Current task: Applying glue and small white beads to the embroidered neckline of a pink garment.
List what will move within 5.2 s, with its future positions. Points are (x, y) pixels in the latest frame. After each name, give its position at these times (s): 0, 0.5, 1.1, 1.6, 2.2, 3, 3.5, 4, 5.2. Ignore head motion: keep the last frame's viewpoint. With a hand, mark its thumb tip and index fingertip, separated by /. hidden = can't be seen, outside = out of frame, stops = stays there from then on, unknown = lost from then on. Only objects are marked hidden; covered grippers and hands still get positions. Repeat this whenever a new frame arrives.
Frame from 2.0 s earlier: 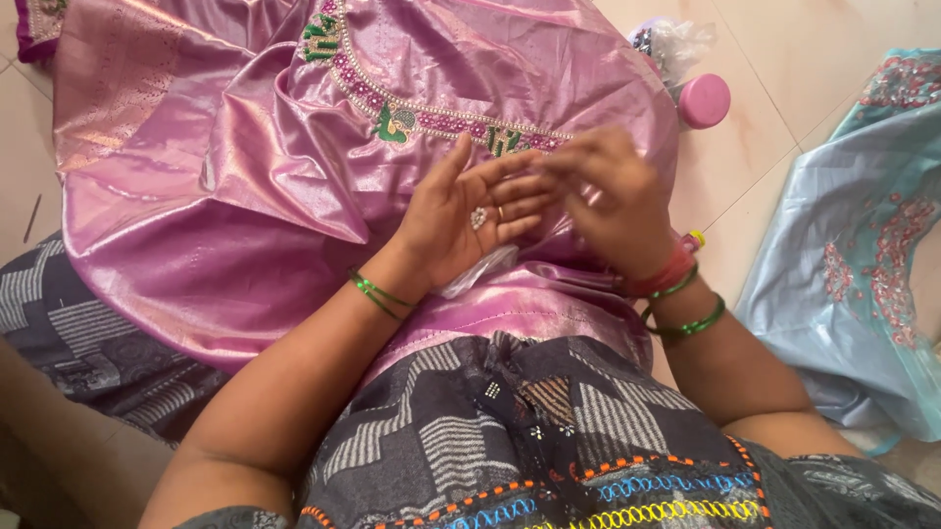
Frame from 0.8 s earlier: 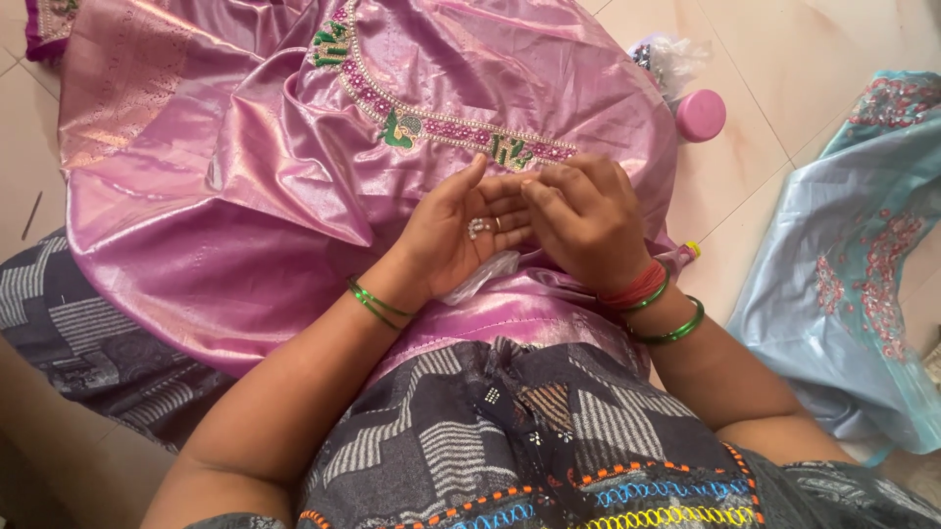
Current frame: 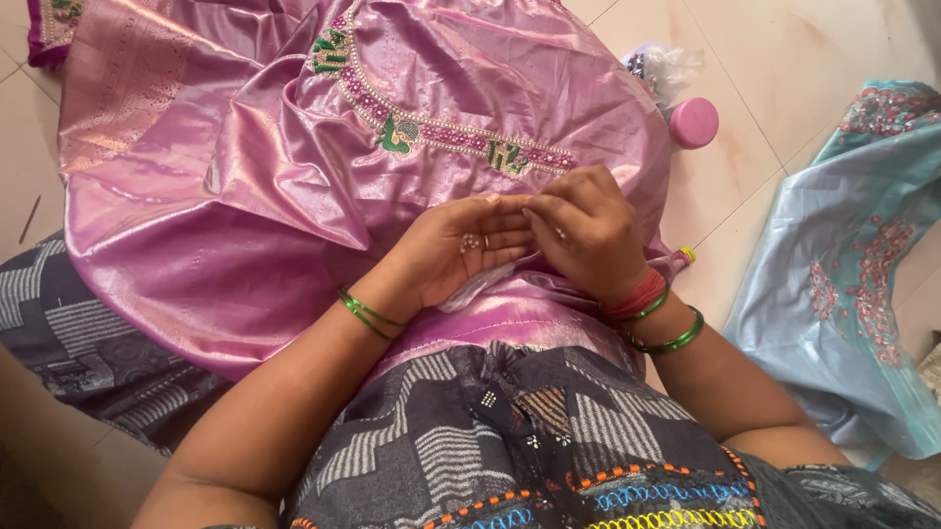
small white beads: (469, 242) (465, 247) (464, 249) (465, 228) (459, 239) (446, 255) (445, 257) (445, 257) (428, 248)
left hand: (488, 196)/(531, 205) (484, 203)/(526, 211) (482, 206)/(527, 213) (444, 152)/(519, 171) (433, 157)/(516, 182) (445, 186)/(506, 212) (446, 190)/(509, 215) (448, 190)/(509, 215) (428, 182)/(493, 190)
right hand: (534, 212)/(533, 200) (539, 163)/(545, 155) (554, 160)/(540, 155) (529, 198)/(523, 178) (472, 248)/(468, 231) (479, 151)/(479, 143) (486, 151)/(481, 145) (484, 152)/(480, 146) (493, 203)/(497, 192)

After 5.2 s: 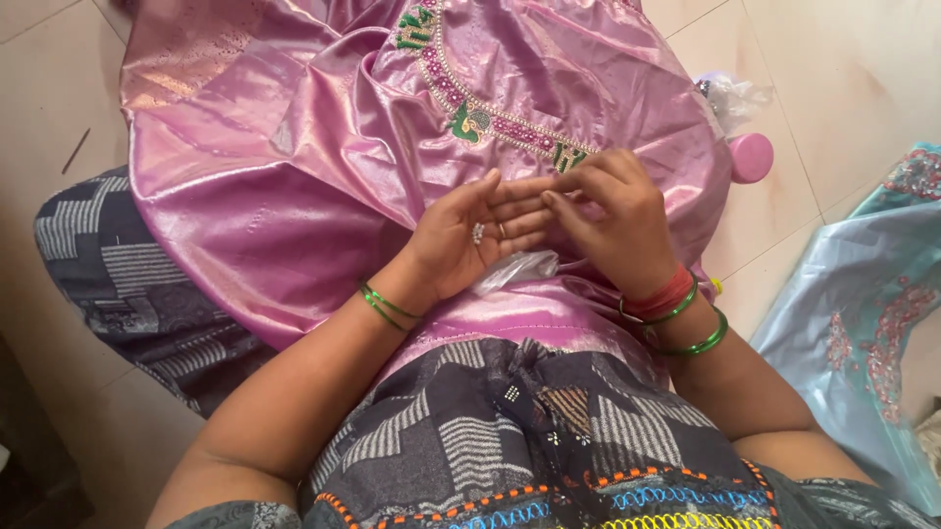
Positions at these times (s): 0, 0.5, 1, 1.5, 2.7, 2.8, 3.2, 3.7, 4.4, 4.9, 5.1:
small white beads: (478, 232) (476, 229) (471, 236) (471, 236) (470, 225) (471, 220) (478, 228) (456, 234) hidden hidden hidden
left hand: (490, 166)/(552, 185) (486, 166)/(547, 185) (485, 174)/(541, 191) (485, 175)/(541, 193) (451, 144)/(533, 164) (444, 141)/(530, 156) (443, 142)/(536, 166) (441, 151)/(522, 170) (494, 187)/(518, 189) (515, 178)/(526, 179) (489, 151)/(502, 153)
right hand: (555, 197)/(561, 186) (553, 187)/(554, 176) (538, 139)/(538, 130) (546, 137)/(541, 128) (553, 140)/(542, 123) (527, 192)/(520, 172) (497, 235)/(485, 216) (542, 127)/(545, 115) (521, 201)/(514, 185) (751, 167)/(762, 160) (698, 283)/(726, 280)

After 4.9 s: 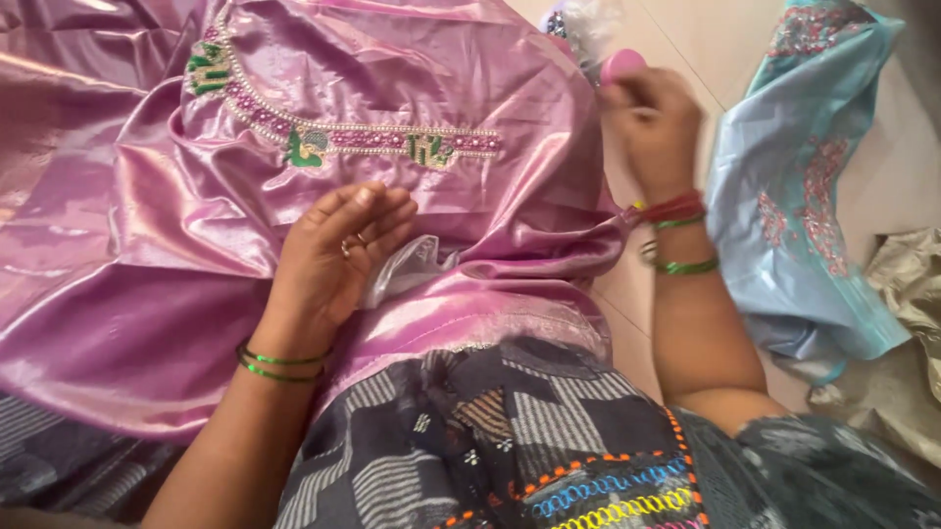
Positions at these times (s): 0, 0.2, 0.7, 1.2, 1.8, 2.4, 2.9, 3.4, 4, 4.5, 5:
glue bottle with yellow end: (634, 212) (634, 212) (686, 32) (342, 98) (350, 118) (347, 122) (332, 111) (349, 88) (464, 237) (460, 237) (455, 237)
left hand: (368, 196)/(382, 192) (326, 182)/(343, 177) (297, 200)/(316, 192) (292, 204)/(314, 198) (290, 205)/(315, 199) (290, 207)/(314, 199) (293, 208)/(318, 199) (290, 209)/(318, 199) (309, 208)/(336, 198) (320, 205)/(347, 191) (334, 220)/(382, 207)
right hand: (607, 92)/(614, 82) (625, 207)/(651, 195) (663, 62)/(696, 20) (359, 119)/(347, 86) (366, 133)/(361, 106) (362, 138)/(354, 119) (346, 127)/(339, 103) (354, 111)/(353, 90) (478, 253)/(450, 229) (328, 215)/(310, 204) (382, 180)/(380, 171)

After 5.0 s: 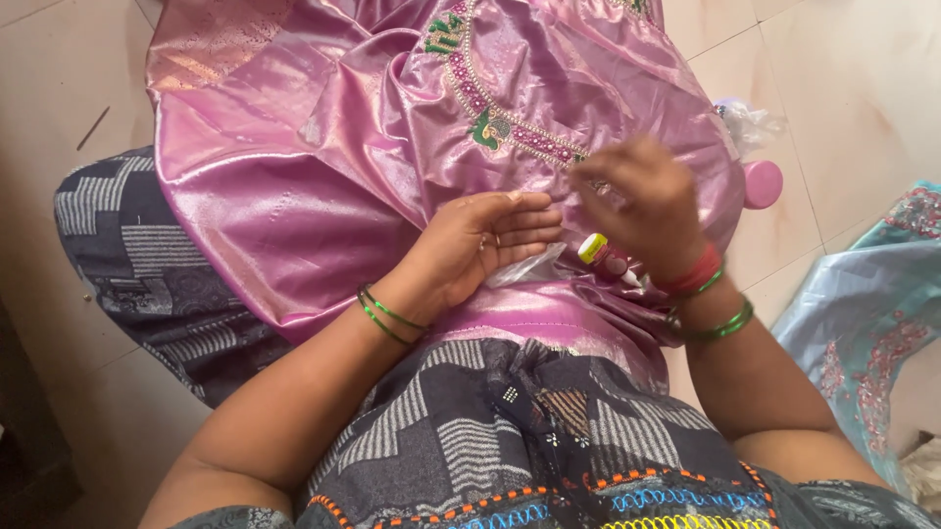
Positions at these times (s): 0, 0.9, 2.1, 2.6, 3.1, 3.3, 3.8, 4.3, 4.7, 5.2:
small white beads: hidden hidden (481, 220) (487, 227) (489, 226) (478, 225) (469, 234) (470, 233) (464, 232) (420, 180)
left hand: (509, 195)/(547, 203) (507, 197)/(543, 206) (443, 131)/(540, 137) (448, 134)/(547, 146) (456, 140)/(546, 155) (466, 139)/(546, 164) (484, 170)/(535, 186) (486, 170)/(536, 186) (479, 167)/(531, 184) (408, 101)/(477, 105)
right hand: (574, 180)/(579, 172) (560, 137)/(548, 125) (753, 327)/(761, 293) (513, 230)/(499, 218) (498, 231)/(497, 210) (532, 187)/(530, 172) (527, 134)/(529, 127) (548, 135)/(537, 124) (612, 95)/(608, 89) (712, 214)/(736, 213)

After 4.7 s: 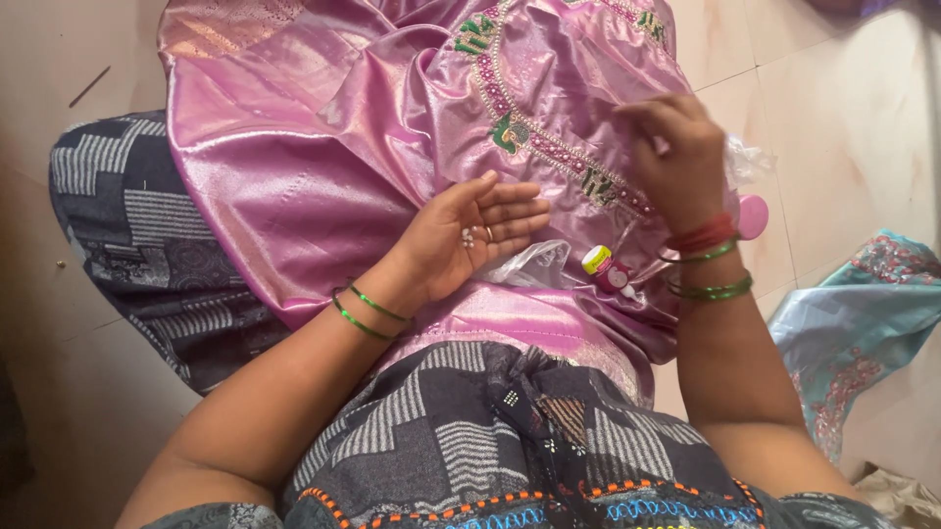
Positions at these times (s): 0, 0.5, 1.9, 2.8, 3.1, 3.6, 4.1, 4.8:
small white beads: (468, 237) (431, 180) (487, 231) (445, 236) (446, 235) (445, 235) (445, 233) (468, 215)
left hand: (489, 174)/(537, 195) (429, 100)/(494, 112) (453, 141)/(548, 160) (442, 163)/(503, 171) (444, 165)/(505, 173) (442, 163)/(504, 172) (441, 161)/(503, 170) (410, 118)/(525, 125)
right hand: (622, 118)/(619, 111) (700, 241)/(721, 242) (503, 234)/(500, 219) (516, 87)/(510, 73) (527, 80)/(516, 70) (531, 80)/(523, 71) (533, 70)/(525, 67) (482, 216)/(472, 203)

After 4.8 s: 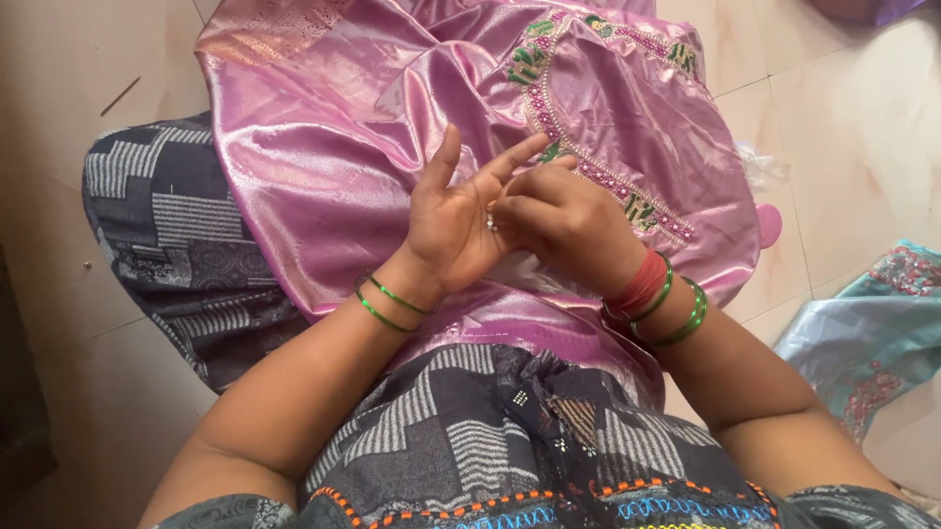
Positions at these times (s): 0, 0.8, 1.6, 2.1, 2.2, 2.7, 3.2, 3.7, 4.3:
small white beads: (491, 222) (478, 241) (471, 243) (471, 242) (471, 242) (484, 225) (480, 237) (474, 229) (466, 230)
left hand: (440, 127)/(548, 137) (500, 178)/(553, 195) (491, 178)/(542, 194) (491, 178)/(541, 194) (490, 176)/(543, 192) (453, 143)/(539, 152) (480, 153)/(557, 184) (469, 146)/(548, 177) (462, 148)/(537, 176)
right hand: (506, 223)/(498, 210) (552, 198)/(549, 183) (548, 140)/(549, 136) (562, 145)/(554, 134) (577, 134)/(564, 123) (513, 229)/(507, 199) (545, 199)/(549, 187) (546, 171)/(545, 161) (545, 122)/(546, 114)

